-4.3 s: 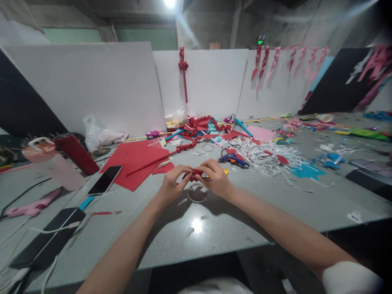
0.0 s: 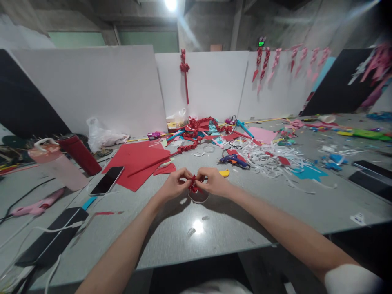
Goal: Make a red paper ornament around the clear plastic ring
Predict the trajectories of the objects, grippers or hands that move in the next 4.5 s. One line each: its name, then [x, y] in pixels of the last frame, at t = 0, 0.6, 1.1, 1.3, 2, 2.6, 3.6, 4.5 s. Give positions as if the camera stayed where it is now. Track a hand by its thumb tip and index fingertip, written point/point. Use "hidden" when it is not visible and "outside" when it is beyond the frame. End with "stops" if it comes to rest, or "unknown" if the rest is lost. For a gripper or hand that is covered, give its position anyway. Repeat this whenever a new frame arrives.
red folded paper ornament: [194, 185] [194, 181] [193, 177] [193, 176] [193, 176] [191, 174] [192, 173] [194, 172]
left hand: [194, 180]/[191, 182] [195, 184]/[196, 179] [196, 183]/[197, 174] [196, 182]/[195, 171] [196, 177]/[193, 171] [196, 175]/[191, 171] [194, 174]/[189, 168] [193, 171]/[193, 174]
right hand: [196, 182]/[198, 184] [197, 178]/[199, 182] [200, 174]/[201, 178] [200, 173]/[202, 177] [199, 173]/[197, 175] [198, 175]/[197, 179] [202, 171]/[199, 170] [198, 175]/[200, 178]

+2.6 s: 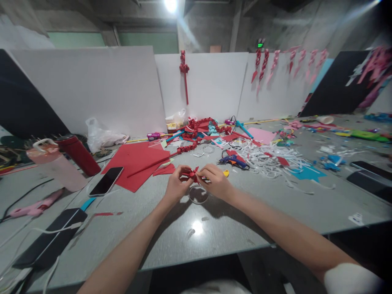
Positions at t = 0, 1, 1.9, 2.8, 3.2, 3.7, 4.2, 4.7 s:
red folded paper ornament: [191, 175] [192, 173] [194, 172] [192, 174] [193, 174] [193, 174] [196, 179] [201, 184]
left hand: [196, 176]/[191, 171] [194, 174]/[188, 169] [193, 172]/[193, 174] [193, 171]/[192, 176] [193, 171]/[193, 177] [192, 171]/[191, 177] [186, 165]/[184, 173] [196, 179]/[199, 181]
right hand: [198, 175]/[197, 179] [202, 171]/[199, 171] [198, 176]/[200, 179] [198, 175]/[194, 175] [198, 175]/[194, 175] [198, 175]/[194, 176] [203, 171]/[200, 174] [202, 172]/[202, 174]

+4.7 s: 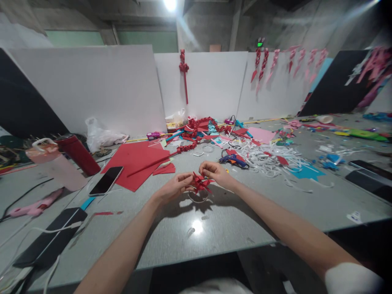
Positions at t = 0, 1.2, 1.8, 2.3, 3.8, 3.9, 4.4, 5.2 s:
red folded paper ornament: [201, 183] [196, 178] [198, 187] [197, 184] [192, 175] stops
left hand: [195, 179]/[199, 180] [193, 178]/[190, 176] [190, 172]/[191, 186] [198, 180]/[195, 176] [193, 177]/[193, 174] [193, 177]/[193, 174] [191, 177]/[191, 170] [192, 177]/[193, 174]
right hand: [202, 171]/[202, 174] [202, 172]/[198, 172] [199, 179]/[198, 181] [196, 179]/[196, 178] [197, 178]/[193, 171] stops

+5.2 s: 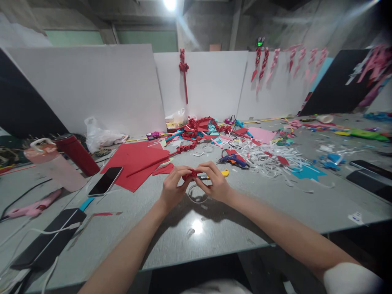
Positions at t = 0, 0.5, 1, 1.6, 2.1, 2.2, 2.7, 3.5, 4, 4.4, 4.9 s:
red folded paper ornament: [192, 175] [192, 175] [192, 177] [198, 191] [197, 190] [197, 191] [197, 190] [196, 189] [195, 188] [195, 185] [193, 181]
left hand: [191, 177]/[193, 174] [192, 178]/[192, 175] [195, 179]/[193, 176] [200, 185]/[197, 185] [199, 184]/[196, 184] [199, 183]/[196, 184] [199, 185]/[195, 185] [197, 183]/[194, 182] [197, 183]/[193, 183] [197, 181]/[195, 181] [197, 181]/[195, 177]
right hand: [197, 179]/[194, 171] [197, 178]/[194, 172] [197, 180]/[195, 177] [196, 181]/[198, 183] [197, 183]/[198, 183] [197, 184]/[198, 183] [197, 186]/[197, 184] [195, 182]/[197, 181] [197, 183]/[198, 183] [197, 182]/[201, 185] [198, 178]/[198, 180]

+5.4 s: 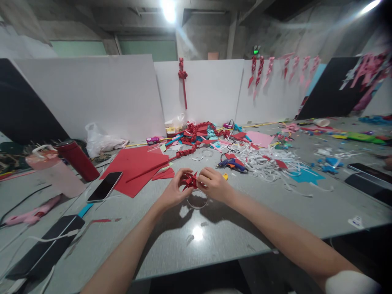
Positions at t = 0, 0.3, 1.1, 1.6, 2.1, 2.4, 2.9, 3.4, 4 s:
left hand: [195, 188]/[193, 174] [194, 184]/[192, 171] [191, 181]/[189, 170] [191, 181]/[188, 170] [190, 181]/[188, 170] [190, 182]/[188, 170] [187, 174]/[187, 175] [190, 177]/[191, 178] [188, 174]/[188, 178]

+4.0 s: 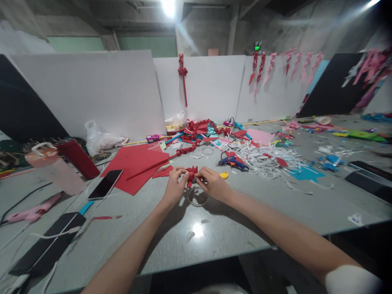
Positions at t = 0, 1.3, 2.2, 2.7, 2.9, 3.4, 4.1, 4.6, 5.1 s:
left hand: [188, 172]/[189, 176] [190, 173]/[190, 175] [192, 178]/[190, 176] [190, 177]/[192, 175] [191, 178]/[194, 177] [190, 180]/[196, 180] [190, 176]/[189, 167] [195, 175]/[196, 178] [194, 175]/[192, 176]

